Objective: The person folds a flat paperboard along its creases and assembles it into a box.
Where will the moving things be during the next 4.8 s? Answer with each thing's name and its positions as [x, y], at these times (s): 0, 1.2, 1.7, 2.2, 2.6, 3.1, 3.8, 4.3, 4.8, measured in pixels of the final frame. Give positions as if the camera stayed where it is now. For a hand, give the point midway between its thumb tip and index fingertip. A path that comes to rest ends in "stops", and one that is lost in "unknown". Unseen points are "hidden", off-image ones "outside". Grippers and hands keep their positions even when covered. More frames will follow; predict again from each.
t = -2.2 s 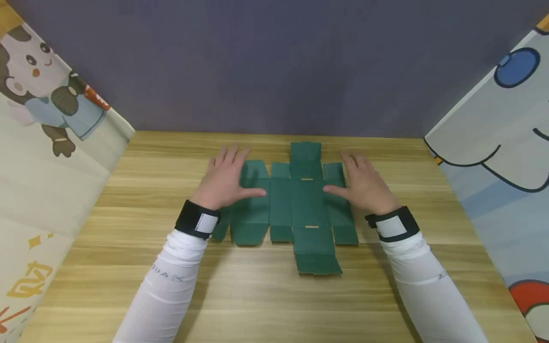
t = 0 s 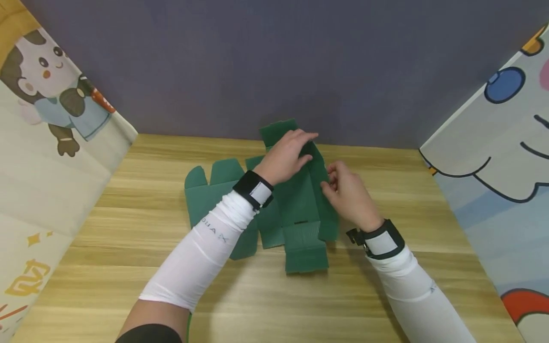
green paperboard box: [276, 205] [264, 202] [264, 202] [275, 205] [274, 202] [270, 203] [275, 201] [284, 204] [289, 209]
left hand: [317, 146] [313, 176] [312, 174] [284, 152] [265, 157] [264, 164] [269, 171] [272, 175] [271, 183]
right hand: [328, 177] [322, 184] [322, 185] [329, 181] [329, 181] [328, 182] [330, 178] [324, 164] [315, 162]

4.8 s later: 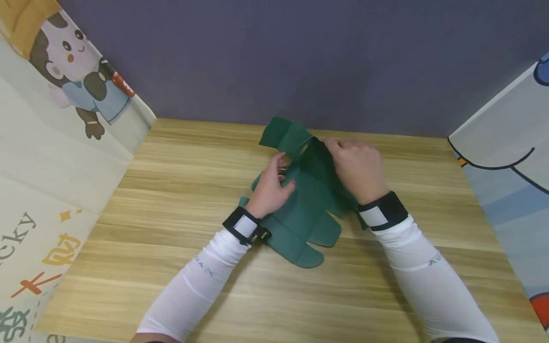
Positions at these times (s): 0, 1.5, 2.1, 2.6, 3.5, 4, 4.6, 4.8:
green paperboard box: [311, 191] [319, 186] [318, 189] [318, 189] [318, 189] [317, 189] [319, 184] [321, 179]
left hand: [291, 165] [301, 170] [300, 173] [296, 170] [299, 174] [297, 173] [280, 170] [269, 158]
right hand: [337, 142] [318, 151] [317, 157] [316, 158] [316, 157] [315, 159] [317, 154] [318, 150]

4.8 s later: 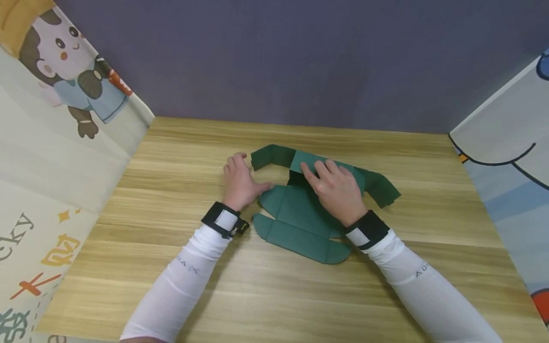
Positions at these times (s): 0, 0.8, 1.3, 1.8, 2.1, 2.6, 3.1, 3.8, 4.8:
green paperboard box: [312, 199] [313, 199] [308, 205] [311, 201] [313, 201] [313, 200] [309, 211] [315, 202] [302, 199]
left hand: [262, 170] [271, 169] [270, 178] [275, 180] [275, 181] [281, 186] [288, 196] [298, 177] [293, 162]
right hand: [312, 168] [312, 167] [309, 173] [312, 169] [312, 170] [312, 169] [310, 182] [326, 177] [311, 181]

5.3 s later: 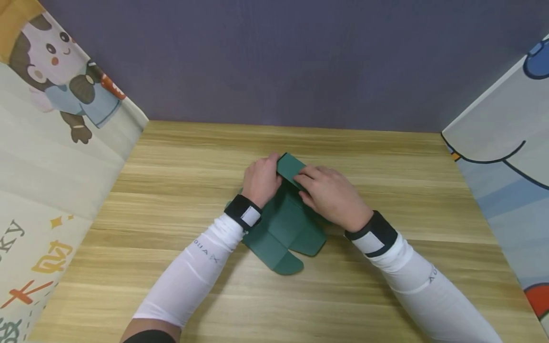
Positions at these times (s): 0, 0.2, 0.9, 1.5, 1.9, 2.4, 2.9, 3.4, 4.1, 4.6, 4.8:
green paperboard box: [289, 204] [289, 205] [296, 203] [302, 197] [310, 180] [308, 182] [307, 188] [311, 180] [309, 186] stops
left hand: [279, 168] [278, 168] [279, 157] [291, 156] [277, 142] [273, 155] [277, 164] [282, 156] [279, 162] stops
right hand: [299, 187] [299, 186] [319, 163] [317, 152] [331, 151] [331, 154] [324, 159] [319, 153] [320, 153] [316, 131] [312, 137]

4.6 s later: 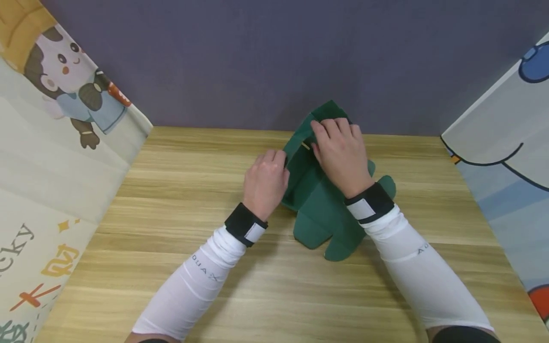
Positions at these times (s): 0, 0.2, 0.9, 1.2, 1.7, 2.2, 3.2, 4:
left hand: [285, 162] [284, 162] [287, 163] [284, 163] [282, 163] [279, 160] [282, 151] [281, 161]
right hand: [317, 129] [314, 135] [306, 145] [322, 127] [344, 113] [333, 125] [313, 150] [311, 148]

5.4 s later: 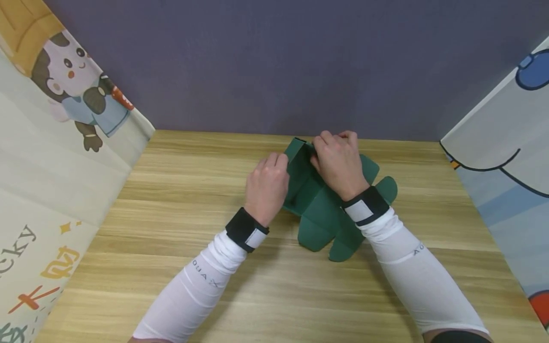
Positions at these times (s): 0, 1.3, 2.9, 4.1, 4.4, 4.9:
green paperboard box: [319, 191] [314, 166] [302, 184] [299, 175] [299, 177] [297, 183]
left hand: [286, 165] [266, 159] [276, 176] [270, 166] [269, 166] [264, 166]
right hand: [320, 148] [290, 218] [329, 189] [331, 198] [330, 200] [329, 205]

